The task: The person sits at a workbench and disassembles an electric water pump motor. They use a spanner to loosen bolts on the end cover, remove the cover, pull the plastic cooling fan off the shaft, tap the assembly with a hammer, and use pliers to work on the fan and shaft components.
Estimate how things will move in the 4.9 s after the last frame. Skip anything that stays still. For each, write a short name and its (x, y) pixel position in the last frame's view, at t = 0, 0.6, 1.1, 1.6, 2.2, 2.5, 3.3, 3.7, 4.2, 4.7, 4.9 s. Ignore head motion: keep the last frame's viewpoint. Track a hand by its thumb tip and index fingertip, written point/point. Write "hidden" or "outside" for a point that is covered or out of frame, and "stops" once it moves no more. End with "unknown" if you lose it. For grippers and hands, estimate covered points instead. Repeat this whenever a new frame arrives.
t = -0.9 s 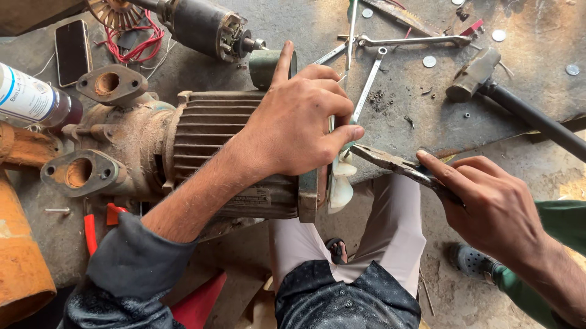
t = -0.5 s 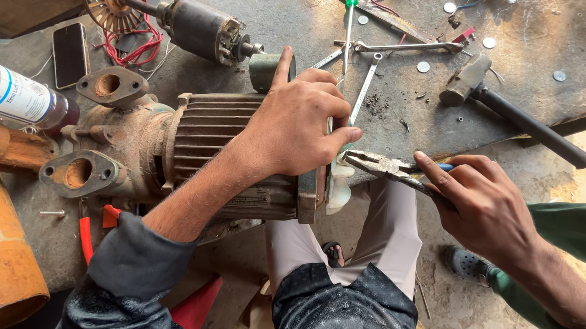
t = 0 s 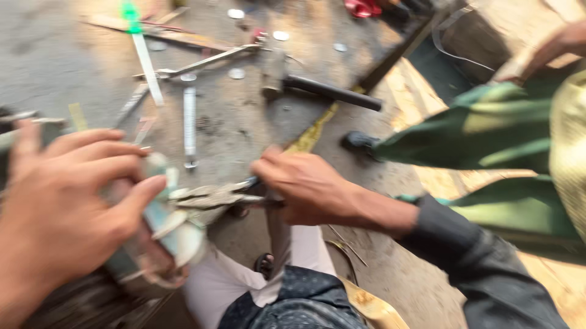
blue-handled pliers: (224, 195) (234, 186) (242, 166) (231, 184) (228, 182) (231, 182) (222, 178) (228, 179) (230, 177) (233, 179) (265, 144)
electric water pump motor: (41, 228) outside outside outside outside outside outside outside outside outside outside
left hand: (157, 186)/(141, 183) (172, 162)/(150, 177) (168, 165)/(146, 178) (165, 174)/(152, 175) (164, 174)/(147, 182) (164, 172)/(147, 183) (164, 173)/(150, 183) (164, 171)/(151, 181) (168, 163)/(152, 171) (174, 152)/(158, 150) (172, 156)/(152, 148)
right hand: (282, 200)/(266, 174) (266, 172)/(269, 168) (270, 168)/(263, 144) (280, 183)/(286, 182) (278, 184)/(282, 181) (281, 184)/(286, 183) (274, 171)/(281, 172) (276, 170)/(280, 162) (263, 159)/(278, 149) (260, 149)/(269, 139) (273, 157)/(279, 131)

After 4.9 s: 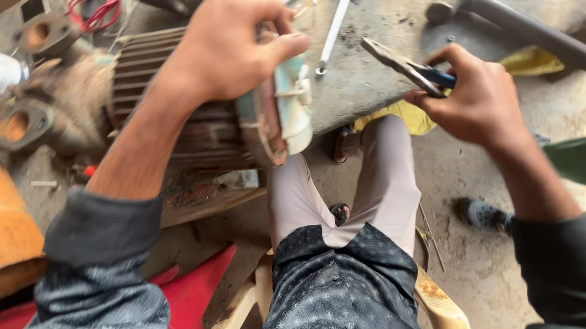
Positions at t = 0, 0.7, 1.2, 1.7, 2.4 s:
blue-handled pliers: (407, 69) outside outside stops
electric water pump motor: (142, 101) (145, 85) (168, 96) (163, 101) (158, 81)
left hand: (308, 44)/(293, 33) (315, 39)/(300, 16) (312, 45)/(300, 46) (298, 25)/(291, 41) outside
right hand: (406, 95)/(427, 66) (360, 20)/(360, 4) (304, 61)/(301, 73) (274, 16)/(255, 60) outside

